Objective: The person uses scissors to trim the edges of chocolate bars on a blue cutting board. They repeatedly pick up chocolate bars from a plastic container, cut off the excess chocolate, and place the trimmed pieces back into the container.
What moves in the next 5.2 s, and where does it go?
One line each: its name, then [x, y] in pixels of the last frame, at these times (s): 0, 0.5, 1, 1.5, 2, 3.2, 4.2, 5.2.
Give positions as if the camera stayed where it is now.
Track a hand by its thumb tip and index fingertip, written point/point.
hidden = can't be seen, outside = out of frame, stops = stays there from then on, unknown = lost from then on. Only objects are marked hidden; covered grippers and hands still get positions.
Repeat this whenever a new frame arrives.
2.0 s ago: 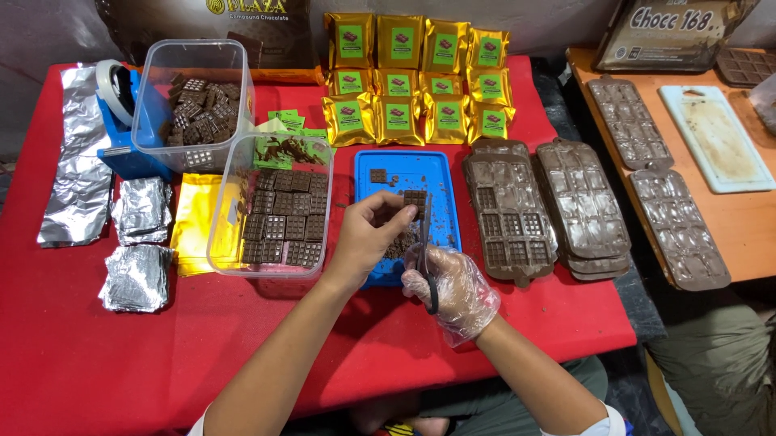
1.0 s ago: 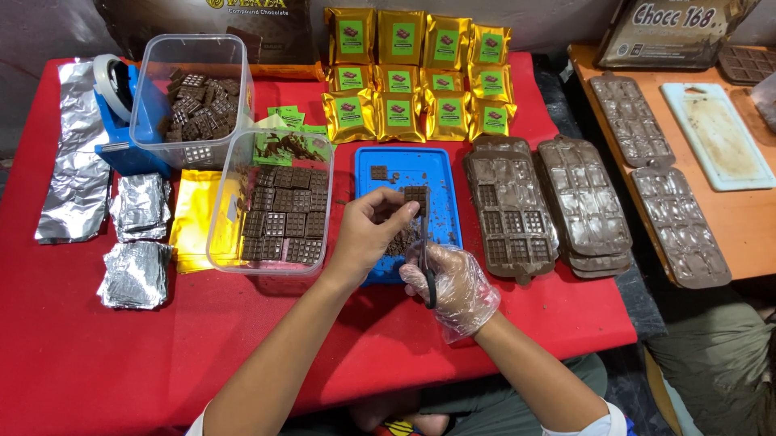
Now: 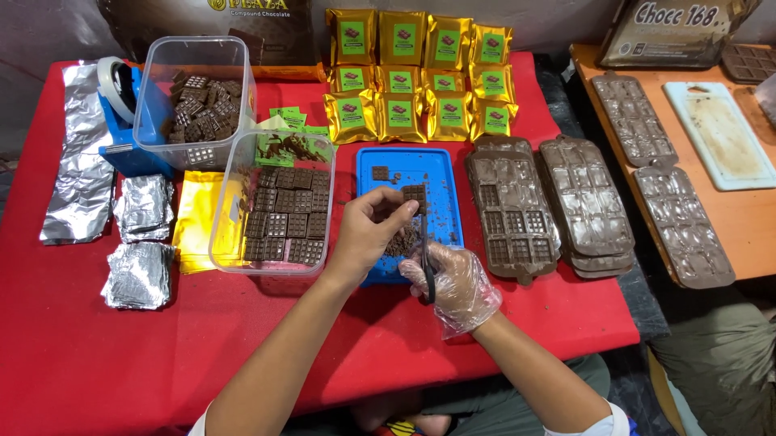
black-handled scissors: [424, 245] [434, 243] [429, 250] [425, 250] [426, 249] [435, 233] [422, 237] [418, 264]
small chocolate bar: [413, 199] [408, 199] [410, 203] [410, 206] [411, 205] [380, 210] hidden hidden
left hand: [414, 205]/[409, 206] [406, 201]/[405, 198] [409, 204]/[404, 206] [411, 208]/[407, 211] [413, 207]/[406, 211] [380, 212]/[377, 206] [289, 236]/[283, 228] [484, 266]/[478, 233]
right hand: [393, 266]/[410, 277] [400, 262]/[410, 268] [400, 276]/[410, 278] [398, 278]/[410, 280] [393, 271]/[409, 278] [406, 253]/[414, 246] [409, 257]/[425, 242] [522, 268]/[526, 258]

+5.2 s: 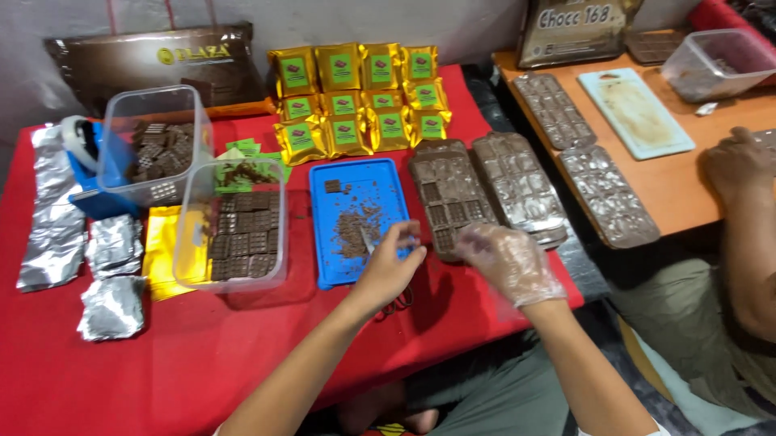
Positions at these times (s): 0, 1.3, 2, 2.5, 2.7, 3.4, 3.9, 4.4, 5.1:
small chocolate bar: hidden [446, 198] [444, 199] [446, 200] [446, 201] [452, 199] [501, 186] [387, 210] [345, 201]
left hand: [423, 251]/[417, 224] [432, 211]/[421, 191] [428, 215]/[432, 198] [434, 213]/[426, 189] [431, 215]/[423, 194] [431, 212]/[428, 193] [440, 192]/[425, 170] [385, 215]/[384, 203] [338, 205]/[338, 201]
right hand: [458, 249]/[462, 240] [444, 214]/[452, 184] [442, 215]/[450, 183] [442, 215]/[448, 185] [443, 218]/[450, 190] [453, 197]/[456, 192] [498, 182]/[504, 171] [390, 206]/[390, 199] [387, 297]/[396, 276]

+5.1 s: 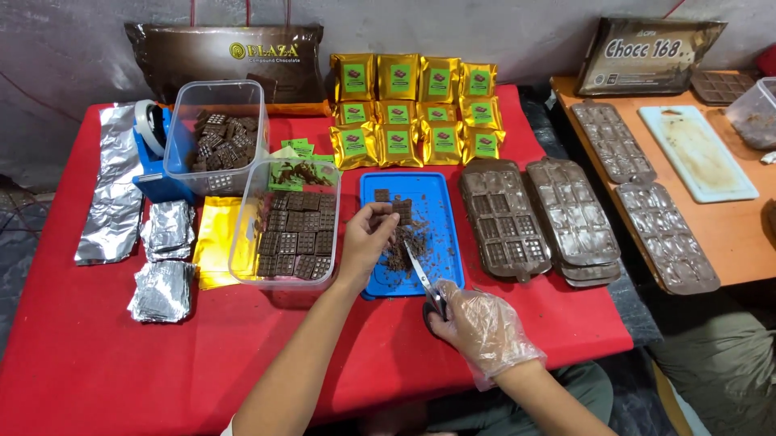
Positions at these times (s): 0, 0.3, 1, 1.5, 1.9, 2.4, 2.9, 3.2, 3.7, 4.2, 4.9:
black-handled scissors: [426, 283] [438, 272] [428, 245] [428, 257] stops
left hand: [395, 216]/[394, 211] [394, 213]/[393, 209] [390, 206]/[389, 203] [410, 214]/[402, 210] [412, 217]/[404, 213] [411, 217]/[403, 213] [412, 218]/[403, 213] [412, 218]/[403, 213] [411, 217]/[402, 213] [404, 213]/[404, 210] [399, 214]/[399, 215]
right hand: [433, 314]/[444, 294] [448, 305]/[441, 276] [426, 266]/[416, 257] [412, 275]/[412, 270] [408, 278]/[414, 271] [406, 277]/[415, 272] [406, 278]/[416, 273] [406, 279]/[415, 273] [405, 278]/[413, 273] [409, 272]/[416, 269] [414, 278]/[413, 273]

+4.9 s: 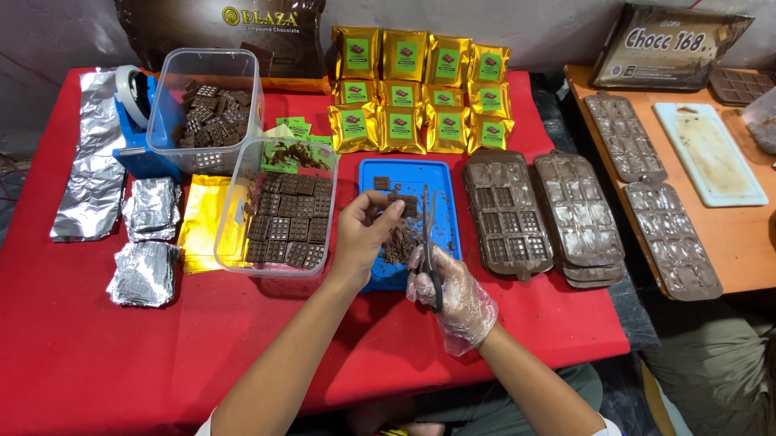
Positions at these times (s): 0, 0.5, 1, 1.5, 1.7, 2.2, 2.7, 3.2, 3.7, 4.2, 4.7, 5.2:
right hand: [410, 276]/[409, 269] [405, 283]/[407, 272] [403, 280]/[409, 274] [402, 278]/[413, 275] [400, 276]/[409, 274] [404, 268]/[413, 267] [404, 269]/[412, 267] [403, 284]/[403, 273] [401, 288]/[400, 277] [397, 287]/[401, 277] stops

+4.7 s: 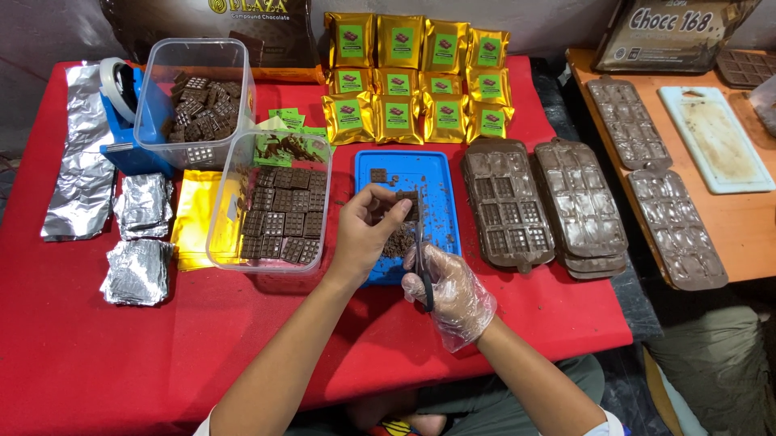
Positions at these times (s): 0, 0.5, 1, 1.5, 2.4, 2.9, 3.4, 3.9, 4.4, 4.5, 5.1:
small chocolate bar: [407, 206] [408, 204] [405, 203] [402, 198] [407, 204] [406, 204] [405, 203] [393, 196] [400, 190] [404, 193] [410, 204]
right hand: [395, 279]/[401, 273] [394, 278]/[403, 273] [393, 274]/[404, 275] [397, 264]/[406, 266] [394, 280]/[402, 271] [394, 276]/[406, 274] [396, 270]/[409, 274] [398, 264]/[410, 266] [394, 269]/[406, 271] [391, 272]/[403, 276] [394, 278]/[403, 283]

